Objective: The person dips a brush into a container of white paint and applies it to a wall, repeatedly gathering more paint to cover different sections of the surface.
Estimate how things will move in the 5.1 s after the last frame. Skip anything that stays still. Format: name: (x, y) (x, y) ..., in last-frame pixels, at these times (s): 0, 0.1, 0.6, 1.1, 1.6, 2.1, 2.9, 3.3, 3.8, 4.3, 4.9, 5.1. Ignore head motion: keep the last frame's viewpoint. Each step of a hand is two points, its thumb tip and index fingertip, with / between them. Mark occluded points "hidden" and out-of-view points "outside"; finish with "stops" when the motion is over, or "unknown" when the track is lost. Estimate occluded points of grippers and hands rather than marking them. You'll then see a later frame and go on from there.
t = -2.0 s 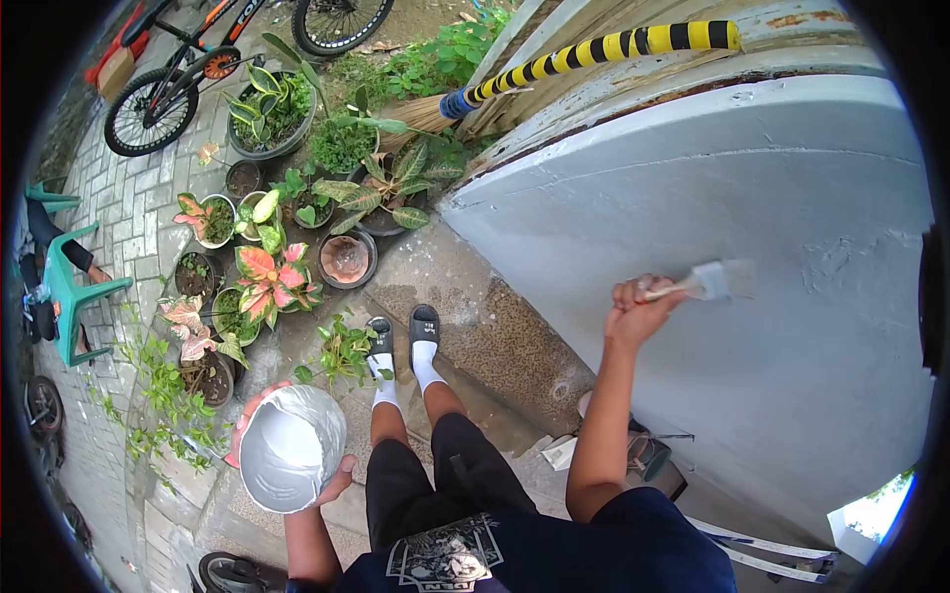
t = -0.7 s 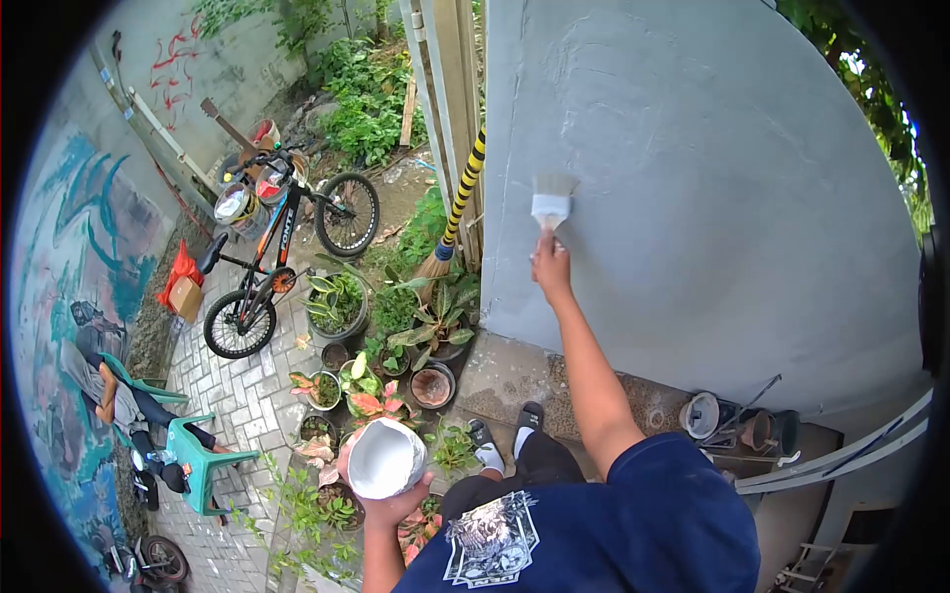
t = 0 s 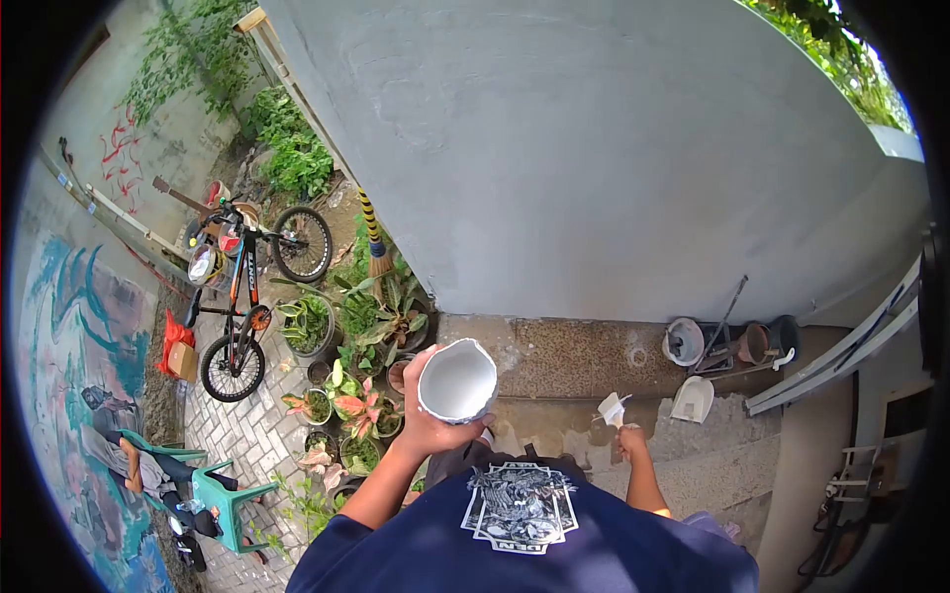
paintbrush with orange-tipped handle: (615, 417) (661, 413) (836, 497) hidden (827, 569) (827, 558) (846, 548) hidden (852, 542) hidden hidden hidden
white paint container: (457, 381) (521, 396) (744, 496) (762, 522) (770, 536) (777, 534) (794, 512) (809, 507) (819, 509) (819, 515) (819, 523) (823, 525)
left hand: (488, 418)/(439, 349) (548, 435)/(502, 363) (731, 524)/(758, 469) (740, 549)/(778, 495) (746, 558)/(791, 509) (754, 555)/(798, 509) (776, 545)/(809, 485) (789, 542)/(823, 480) (798, 543)/(835, 483) unknown
right hand: (620, 427)/(618, 432) (667, 432)/(666, 428) (849, 530)/(851, 514) unknown

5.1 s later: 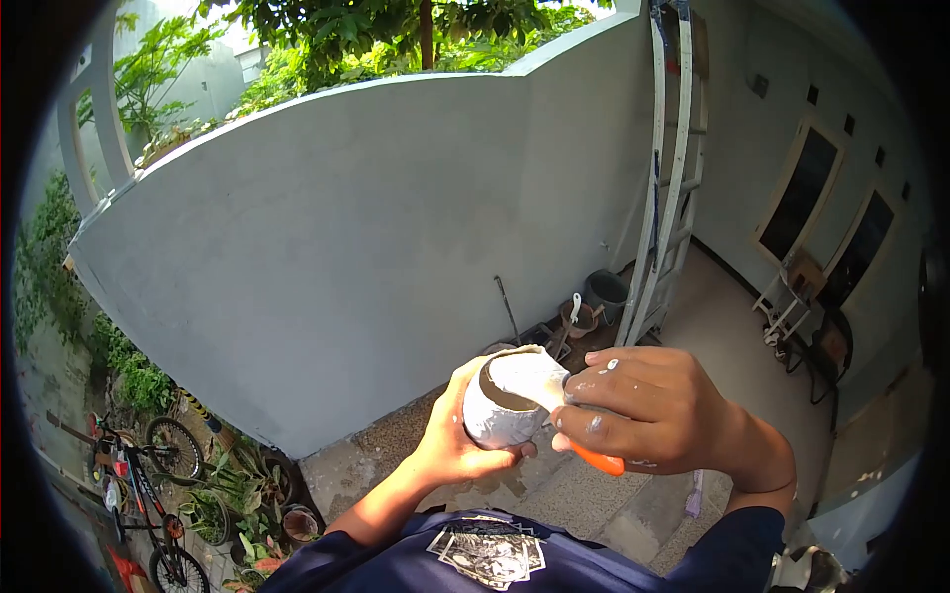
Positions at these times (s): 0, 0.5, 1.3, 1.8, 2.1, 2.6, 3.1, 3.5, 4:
paintbrush with orange-tipped handle: (546, 387) (413, 381) (200, 315) (204, 305) (233, 314) (423, 316) (418, 353) (307, 433) (267, 440)
white paint container: (508, 399) (424, 393) (263, 343) (265, 338) (286, 343) (386, 364) (310, 427) (213, 489) (164, 498)
left hand: (529, 451)/(503, 358) (438, 451)/(430, 351) (265, 391)/(270, 312) (264, 380)/(271, 311) (286, 389)/(290, 313) (399, 410)/(385, 331) (346, 454)/(290, 408) (242, 496)/(200, 480) (182, 502)/(156, 492)
right hand: (579, 434)/(571, 417) (443, 435)/(425, 409) (204, 350)/(195, 326) (213, 336)/(199, 310) (242, 341)/(235, 317) (463, 329)/(475, 306) (454, 376)/(451, 370) (321, 452)/(316, 446) (271, 447)/(272, 450)

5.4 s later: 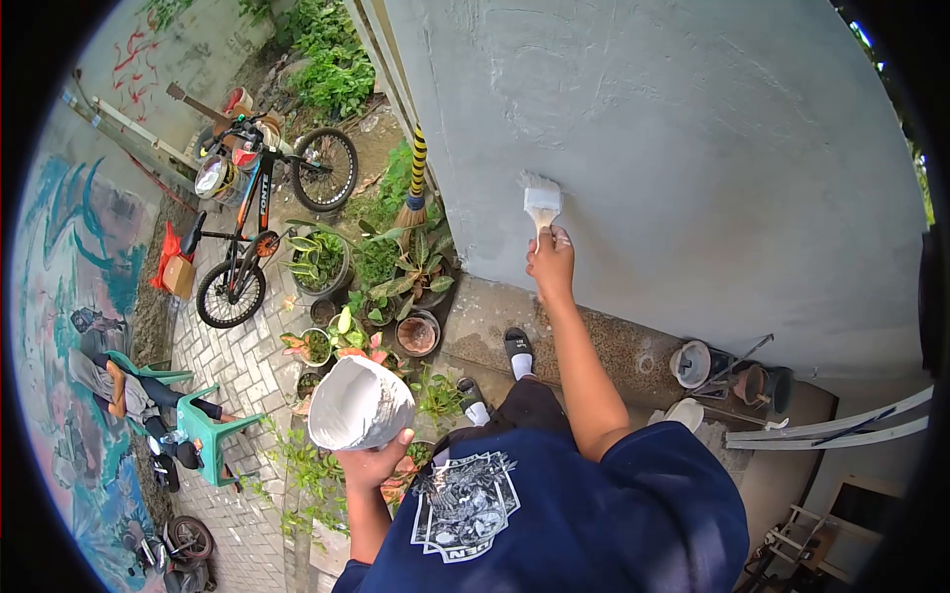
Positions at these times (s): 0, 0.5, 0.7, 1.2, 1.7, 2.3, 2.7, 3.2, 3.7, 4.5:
paintbrush with orange-tipped handle: (542, 213) (529, 216) (520, 234) (531, 233) (598, 131) (511, 229) (517, 268) (575, 211) (523, 252) (526, 240)
white paint container: (361, 405) (350, 416) (342, 415) (352, 415) (345, 425) (346, 423) (349, 416) (352, 413) (378, 414) (387, 416)
left hand: (409, 429)/(354, 378) (395, 443)/(350, 399) (391, 437)/(349, 406) (400, 441)/(347, 388) (388, 456)/(324, 400) (390, 449)/(336, 416) (391, 426)/(345, 409) (394, 427)/(368, 402) (417, 407)/(391, 399) (414, 411)/(367, 410)
right hand: (543, 229)/(536, 231) (528, 225)/(525, 231) (518, 241)/(518, 247) (529, 240)/(526, 255) (595, 153)/(577, 168) (508, 234)/(508, 238) (514, 271)/(509, 285) (575, 228)/(567, 247) (518, 261)/(514, 266) (533, 242)/(529, 254)

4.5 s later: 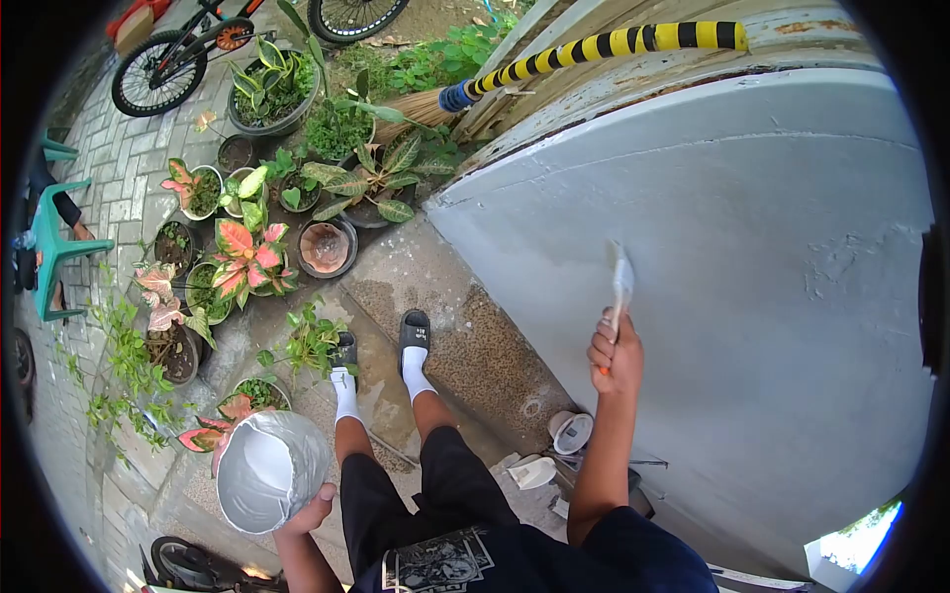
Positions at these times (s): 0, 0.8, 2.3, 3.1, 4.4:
paintbrush with orange-tipped handle: (620, 296) (520, 257) (565, 267) (734, 321) (532, 246)
white paint container: (273, 471) (245, 459) (248, 435) (210, 495) (254, 475)
left hand: (329, 487)/(233, 432) (305, 467)/(242, 428) (295, 455)/(275, 416) (274, 528)/(257, 478) (321, 491)/(250, 434)
right hand: (628, 307)/(611, 316) (511, 260)/(497, 266) (552, 273)/(537, 281) (735, 350)/(719, 344) (533, 254)/(523, 263)

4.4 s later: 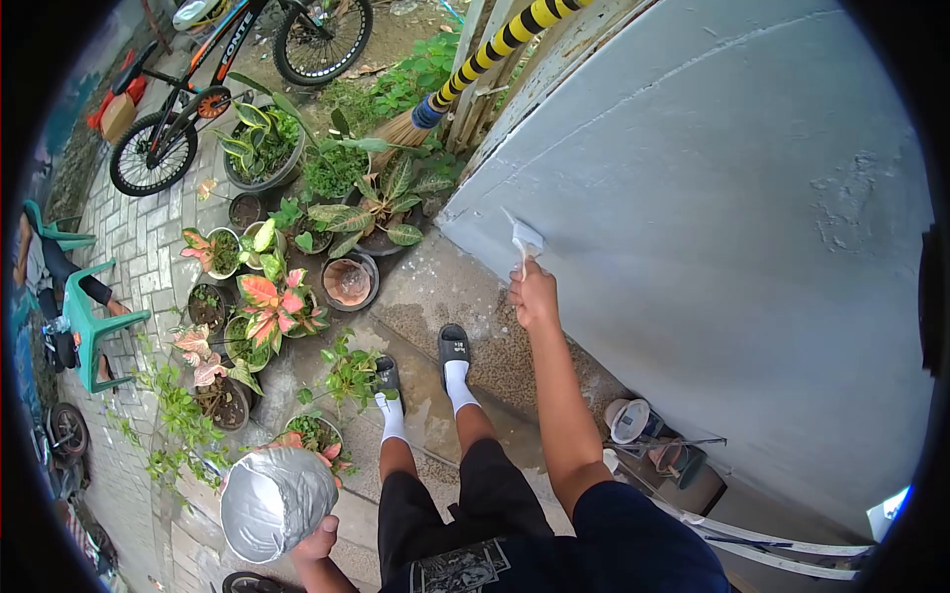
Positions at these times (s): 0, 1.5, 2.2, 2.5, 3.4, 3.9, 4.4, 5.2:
paintbrush with orange-tipped handle: (525, 248) (556, 275) (484, 259) (482, 233) (475, 239) (495, 233) (525, 229) (489, 233)
white paint container: (278, 503) (248, 502) (249, 491) (257, 483) (252, 496) (255, 494) (238, 476) (229, 454)
left hand: (334, 514)/(274, 468) (296, 515)/(232, 476) (292, 503)/(237, 464) (298, 492)/(242, 450) (294, 509)/(244, 477) (296, 502)/(240, 467) (276, 487)/(222, 445) (264, 463)/(223, 422)
right hand: (529, 255)/(519, 266) (560, 286)/(545, 301) (484, 262)/(470, 275) (485, 236)/(473, 244) (472, 247)/(461, 261) (500, 244)/(486, 258) (521, 237)/(502, 248) (496, 239)/(485, 251)

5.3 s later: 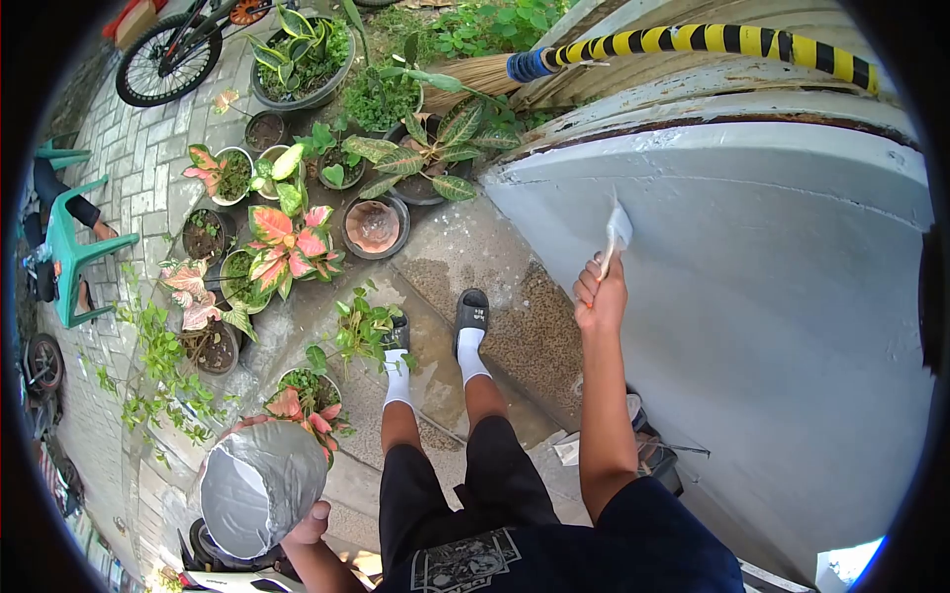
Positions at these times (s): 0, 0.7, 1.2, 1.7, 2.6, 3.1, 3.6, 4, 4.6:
paintbrush with orange-tipped handle: (616, 237) (527, 221) (649, 260) (716, 295) (855, 424) (618, 284) (736, 314) (784, 304) (584, 240)
white paint container: (263, 488) (273, 471) (263, 487) (272, 503) (294, 508) (306, 511) (285, 525) (274, 517) (281, 494)
left hand: (324, 506)/(235, 436) (342, 487)/(256, 425) (334, 511)/(238, 429) (344, 537)/(250, 456) unknown
right hand: (610, 251)/(595, 259) (537, 219)/(526, 235) (652, 276)/(632, 288) (706, 300)/(679, 303) (841, 442)/(825, 431) (623, 289)/(599, 302) (731, 335)/(714, 340) (777, 315)/(746, 310) (577, 248)/(555, 251)

